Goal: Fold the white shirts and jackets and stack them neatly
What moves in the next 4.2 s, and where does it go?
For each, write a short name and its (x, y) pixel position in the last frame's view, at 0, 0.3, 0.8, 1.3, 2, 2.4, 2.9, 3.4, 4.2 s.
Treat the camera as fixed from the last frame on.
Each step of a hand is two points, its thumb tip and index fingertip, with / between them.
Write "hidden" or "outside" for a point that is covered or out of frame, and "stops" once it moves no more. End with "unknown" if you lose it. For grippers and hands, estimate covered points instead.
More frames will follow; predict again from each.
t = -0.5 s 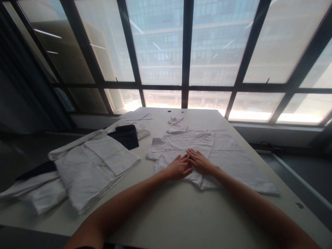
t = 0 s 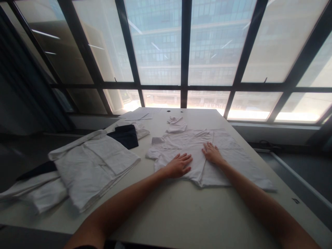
left hand: (191, 169)/(194, 160) (189, 176)/(197, 171) (182, 160)/(187, 156) (188, 169)/(192, 159) (184, 162)/(187, 154) (185, 162)/(187, 155) (184, 163)/(189, 156) (177, 155)/(178, 148) (159, 143)/(162, 138)

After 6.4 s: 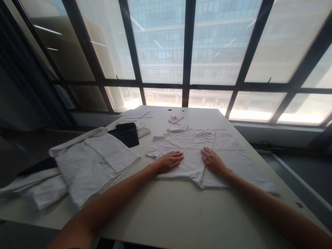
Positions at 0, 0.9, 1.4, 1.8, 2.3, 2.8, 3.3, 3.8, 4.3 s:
left hand: (180, 163)/(185, 158) (189, 171)/(193, 161) unknown
right hand: (203, 157)/(202, 150) (224, 168)/(224, 159) (255, 170)/(257, 163) (237, 171)/(234, 161) (239, 181)/(237, 170) (201, 151)/(198, 143) (198, 148)/(195, 143) (198, 149)/(196, 144) (200, 148)/(198, 143)

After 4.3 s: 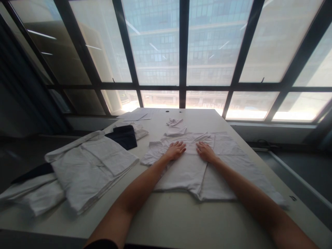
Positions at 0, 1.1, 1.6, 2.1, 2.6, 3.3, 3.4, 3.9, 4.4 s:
left hand: (186, 149)/(186, 145) (187, 151)/(188, 146) (187, 151)/(188, 146) (187, 151)/(188, 146) (187, 151)/(188, 146) (184, 149)/(183, 143) (180, 146)/(178, 141) stops
right hand: (197, 149)/(196, 144) (210, 144)/(213, 140) (227, 143)/(231, 141) (202, 145)/(201, 139) (206, 145)/(207, 140) (207, 145)/(207, 140) (207, 145)/(207, 140) (207, 145)/(207, 140) (224, 141)/(227, 138)

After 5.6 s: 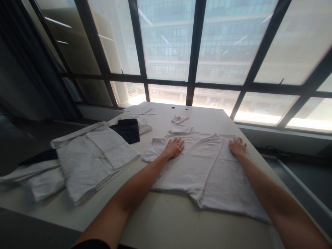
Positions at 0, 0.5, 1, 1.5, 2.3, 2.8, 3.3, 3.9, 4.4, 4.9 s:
left hand: (184, 146)/(184, 141) (200, 148)/(200, 142) (180, 140)/(179, 135) (189, 141)/(184, 136) (208, 157)/(208, 150) (208, 157)/(209, 150) (207, 157)/(206, 148) (206, 197)/(215, 184) (205, 209)/(217, 196) (190, 187)/(199, 175)
right hand: (229, 140)/(232, 138) (209, 143)/(211, 138) (209, 143)/(210, 138) (209, 143)/(210, 138) (217, 141)/(216, 135) (220, 136)/(221, 132) (211, 139)/(212, 135) (219, 138)/(221, 136) (221, 138)/(222, 137) (221, 138)/(222, 139)

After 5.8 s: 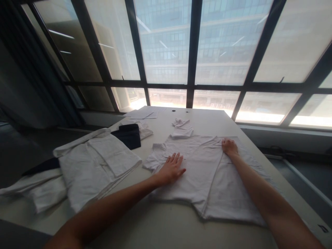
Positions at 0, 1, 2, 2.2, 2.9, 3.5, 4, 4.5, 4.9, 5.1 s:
right hand: (223, 140)/(224, 142) (222, 139)/(222, 139) (222, 142)/(215, 144) (225, 148)/(221, 147) (250, 173)/(245, 164) (256, 189)/(248, 179) (262, 197)/(259, 186) (208, 137)/(206, 134) (194, 135)/(194, 132) (194, 134)/(195, 132)

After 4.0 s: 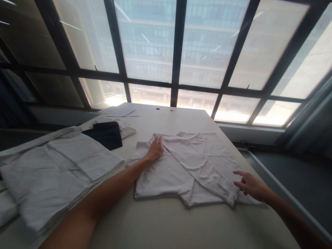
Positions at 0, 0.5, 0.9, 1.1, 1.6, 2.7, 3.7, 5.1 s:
left hand: (161, 147)/(162, 136) (159, 137)/(159, 131) (158, 136)/(160, 132) (158, 136)/(160, 132) (161, 139)/(162, 133) (165, 140)/(162, 134) (164, 140)/(163, 135) (168, 141)/(169, 138)
right hand: (234, 181)/(232, 173) (191, 134)/(190, 132) (179, 133)/(179, 130) (179, 132)/(180, 130) (178, 133)/(179, 132) (179, 135)/(182, 131) (179, 132)/(180, 130) (220, 167)/(222, 166)

